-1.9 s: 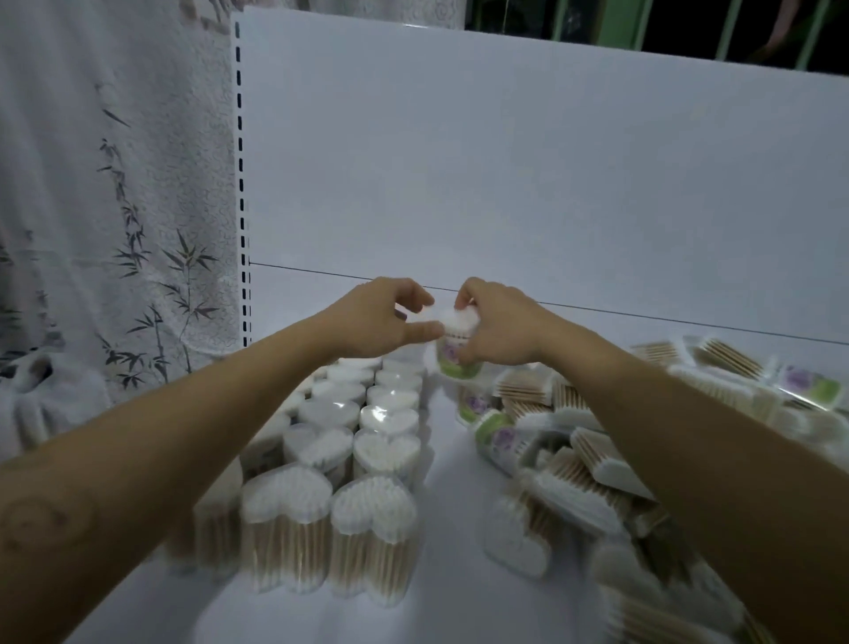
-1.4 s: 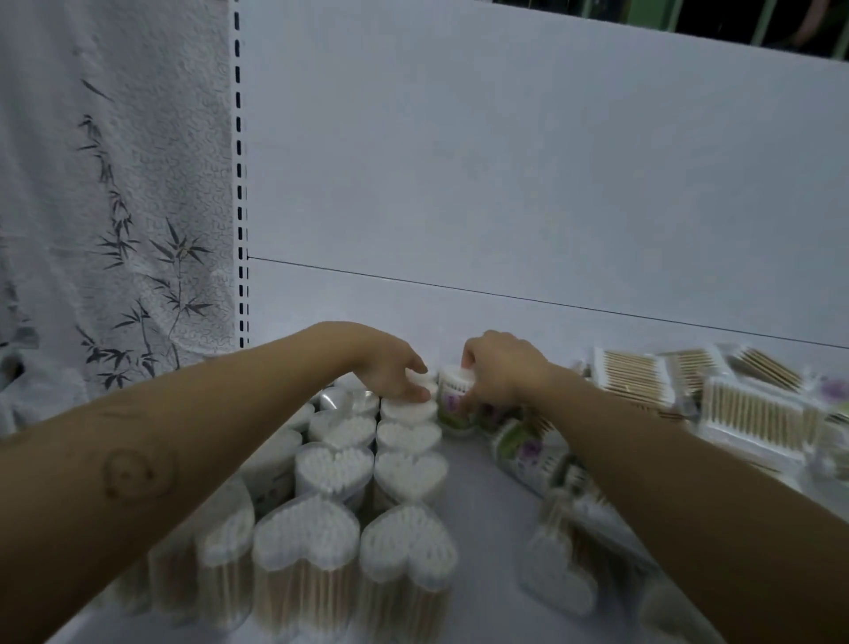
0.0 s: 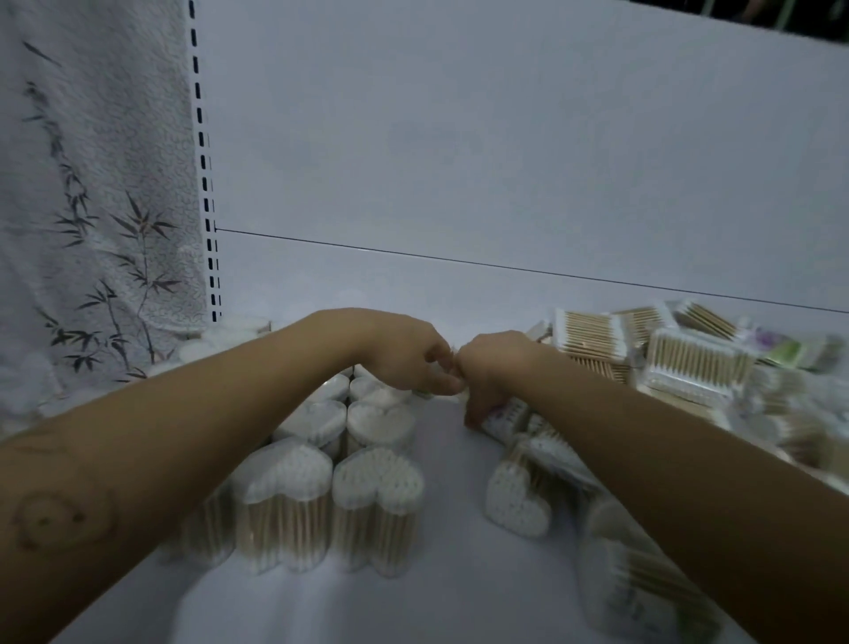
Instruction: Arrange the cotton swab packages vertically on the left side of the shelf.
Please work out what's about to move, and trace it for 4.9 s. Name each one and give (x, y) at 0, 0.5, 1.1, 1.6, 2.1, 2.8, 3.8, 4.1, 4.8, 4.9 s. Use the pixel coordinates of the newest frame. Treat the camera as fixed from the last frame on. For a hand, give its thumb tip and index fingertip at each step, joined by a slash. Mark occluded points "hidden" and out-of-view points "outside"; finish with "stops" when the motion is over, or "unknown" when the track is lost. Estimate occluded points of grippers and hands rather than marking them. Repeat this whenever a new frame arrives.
heart-shaped cotton swab box: (505, 418) (471, 329) (466, 320) (436, 402) (429, 387) (434, 390) (434, 390) hidden hidden hidden
heart-shaped cotton swab box: (477, 374) (477, 374) (477, 374) hidden hidden (469, 373) (465, 356) (436, 408) (433, 423) (433, 423)
left hand: (464, 386)/(452, 377) (465, 348)/(435, 296) (486, 293)/(451, 270) (417, 368)/(405, 368) (410, 367)/(410, 360) (449, 360)/(454, 355) (420, 354)/(420, 354) (422, 373)/(426, 368) (471, 382)/(474, 372) (485, 395)/(487, 380)
right hand: (461, 425)/(470, 392) (480, 321)/(486, 323) (446, 340)/(452, 279) (412, 407)/(452, 382) (437, 377)/(428, 357) (469, 381)/(461, 343) (464, 358)/(476, 319) (431, 416)/(437, 370) (503, 414)/(478, 372) (510, 436)/(486, 382)

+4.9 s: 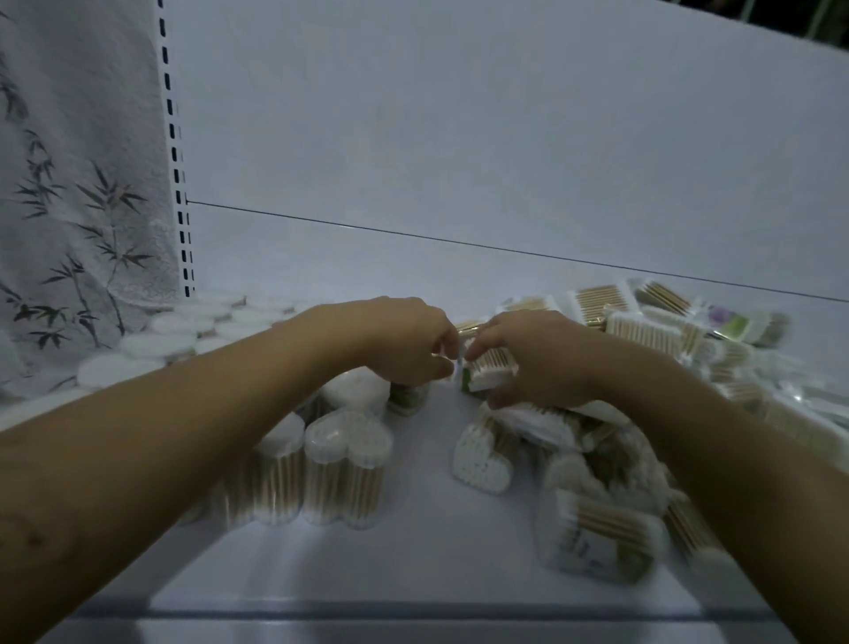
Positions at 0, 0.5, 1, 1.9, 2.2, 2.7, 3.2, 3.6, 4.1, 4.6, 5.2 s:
heart-shaped cotton swab box: (486, 454) (487, 472) (496, 425) (510, 362) (481, 357) (421, 413) (412, 397) (416, 401) (421, 407) (427, 412) (427, 412)
heart-shaped cotton swab box: (600, 536) (600, 536) (600, 536) (600, 536) (600, 536) (600, 536) (600, 536) (600, 536) (600, 536) (591, 533) (559, 444)
flat bag of cotton swabs: (537, 422) (528, 419) (553, 412) (536, 428) (536, 428) (534, 425) (531, 422) (529, 419) (566, 358) (573, 420) hidden
left hand: (456, 364)/(459, 353) (524, 461)/(491, 411) (521, 403)/(495, 395) (523, 406)/(507, 299) (492, 387)/(471, 289) (379, 380)/(398, 375) (388, 373)/(401, 371) (495, 409)/(494, 390) (564, 440)/(532, 424) (599, 556)/(587, 486) (570, 454)/(532, 448)
right hand: (479, 403)/(458, 354) (521, 433)/(503, 373) (561, 451)/(544, 372) (532, 312)/(500, 334) (469, 351)/(486, 301) (418, 421)/(441, 372) (402, 401)/(424, 355) (526, 424)/(540, 366) (562, 359)/(583, 357) (593, 480)/(569, 358) (591, 507)/(575, 374)

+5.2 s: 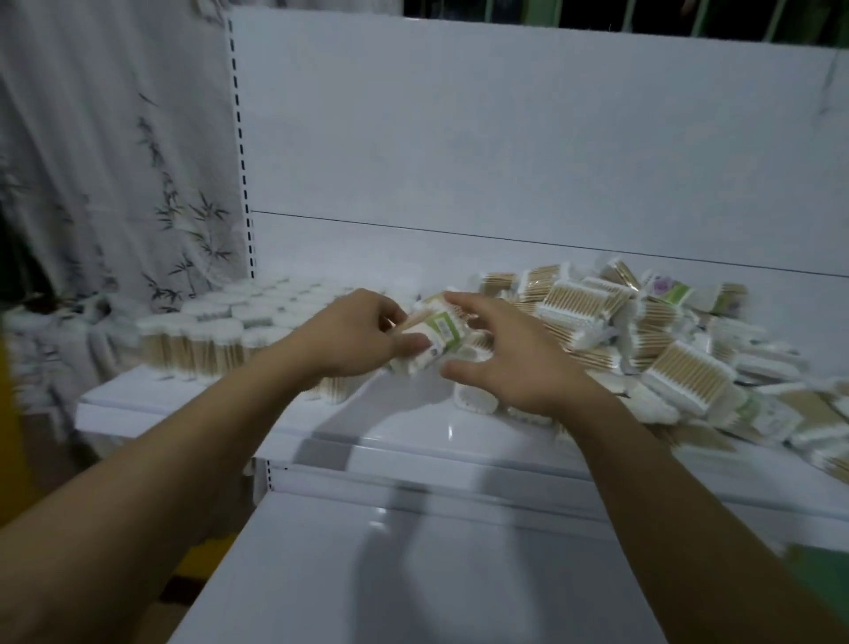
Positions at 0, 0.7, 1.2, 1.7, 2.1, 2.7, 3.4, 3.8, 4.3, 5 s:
heart-shaped cotton swab box: (431, 335) (400, 294) (396, 299) (386, 352) (390, 352) (381, 344) stops
heart-shaped cotton swab box: (476, 394) (476, 394) (476, 394) (476, 394) (476, 394) (476, 394) (479, 387) (481, 383) (469, 389) (442, 372)
left hand: (431, 336)/(416, 338) (382, 282)/(357, 255) (380, 258)/(379, 256) (352, 347)/(355, 306) (361, 373)/(342, 324) (367, 387)/(334, 322) (432, 382)/(419, 342) (496, 391)/(468, 334) (481, 394)/(461, 355) (447, 367)/(444, 330)
right hand: (438, 366)/(440, 290) (410, 281)/(415, 290) (380, 283)/(399, 292) (382, 345)/(388, 313) (394, 368)/(404, 322) (390, 385)/(378, 313) (468, 382)/(452, 370) (510, 391)/(487, 354) (507, 399)/(478, 366) (448, 380)/(445, 353)

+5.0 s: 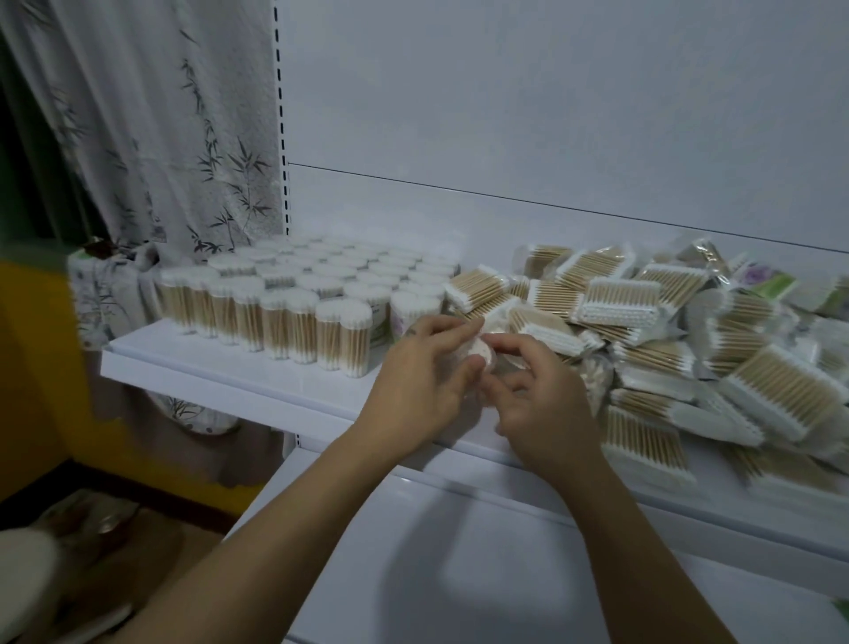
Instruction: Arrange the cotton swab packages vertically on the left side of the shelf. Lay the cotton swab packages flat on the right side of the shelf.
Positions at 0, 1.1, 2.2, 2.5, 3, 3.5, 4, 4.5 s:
heart-shaped cotton swab box: (475, 359) (395, 344) (394, 353) stops
flat bag of cotton swabs: (479, 291) (479, 291) (459, 290) (454, 295) (594, 182) (678, 245) stops
flat bag of cotton swabs: hidden hidden hidden hidden hidden hidden (478, 283) (452, 271)
left hand: (481, 355)/(481, 312) (393, 356)/(380, 301) (393, 286)/(390, 275) (407, 250)/(410, 239) (520, 250)/(512, 230) (597, 262)/(585, 238) (488, 252)/(480, 232) (431, 244)/(433, 228)
right hand: (480, 369)/(480, 338) (396, 366)/(412, 304) (448, 304)/(478, 298) (458, 304)/(477, 299) (615, 186)/(627, 179) (707, 272)/(709, 221) (525, 267)/(515, 235) (446, 310)/(463, 289)

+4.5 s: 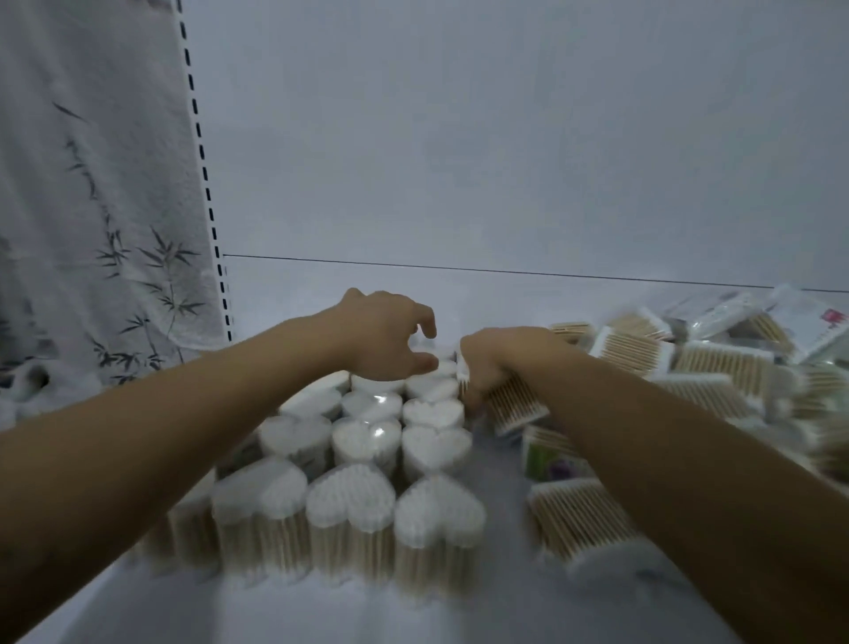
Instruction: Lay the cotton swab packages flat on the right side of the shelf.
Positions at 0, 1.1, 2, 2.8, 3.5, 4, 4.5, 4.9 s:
flat bag of cotton swabs: (466, 377) (502, 364) outside outside outside hidden hidden hidden
small swab box with green and purple label: hidden hidden hidden hidden hidden hidden (510, 407) (534, 343)
left hand: (441, 353)/(434, 326) (491, 366)/(490, 335) (822, 391)/(772, 351) outside (736, 381)/(710, 346) (503, 363)/(493, 337) (481, 348)/(481, 330) (491, 340)/(493, 311)
right hand: (465, 426)/(476, 390) (504, 376)/(514, 346) outside outside (756, 389)/(730, 324) (522, 398)/(497, 360) (503, 409)/(500, 384) (523, 327)/(536, 317)

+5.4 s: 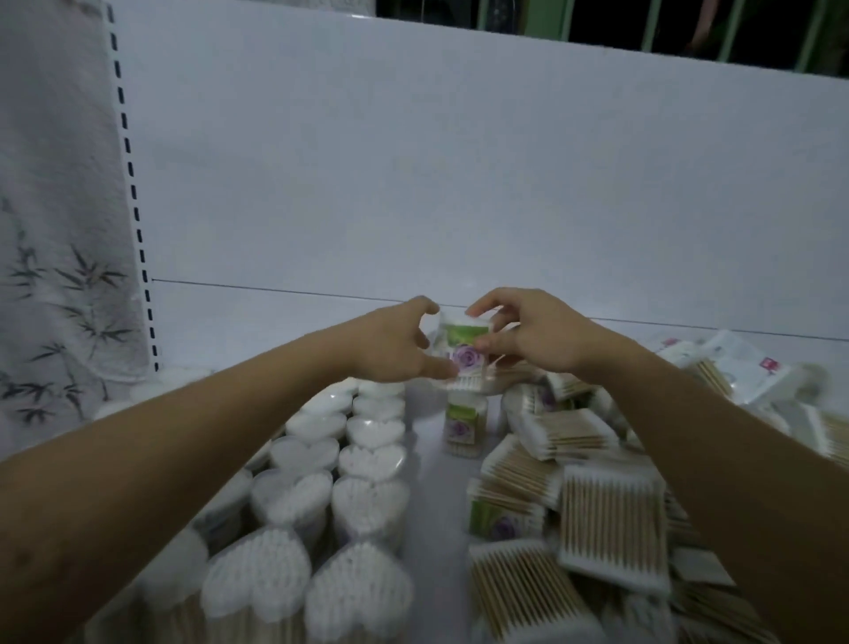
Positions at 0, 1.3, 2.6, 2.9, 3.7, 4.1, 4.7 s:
small swab box with green and purple label: (464, 349) (433, 336) (441, 434) (435, 427) (425, 428) (425, 428) hidden
small swab box with green and purple label: (464, 422) (464, 422) (474, 432) (473, 440) (466, 365) (444, 393) (439, 415)
left hand: (460, 372)/(440, 308) (447, 347)/(424, 291) (446, 426)/(453, 394) (432, 414)/(442, 390) (465, 384)/(455, 340) (450, 409)/(465, 361) (435, 424)/(464, 384)
right hand: (473, 346)/(468, 322) (471, 367)/(463, 330) (472, 442)/(460, 412) (466, 438)/(453, 399) (471, 376)/(469, 341) (491, 420)/(486, 356) (474, 495)/(451, 447)

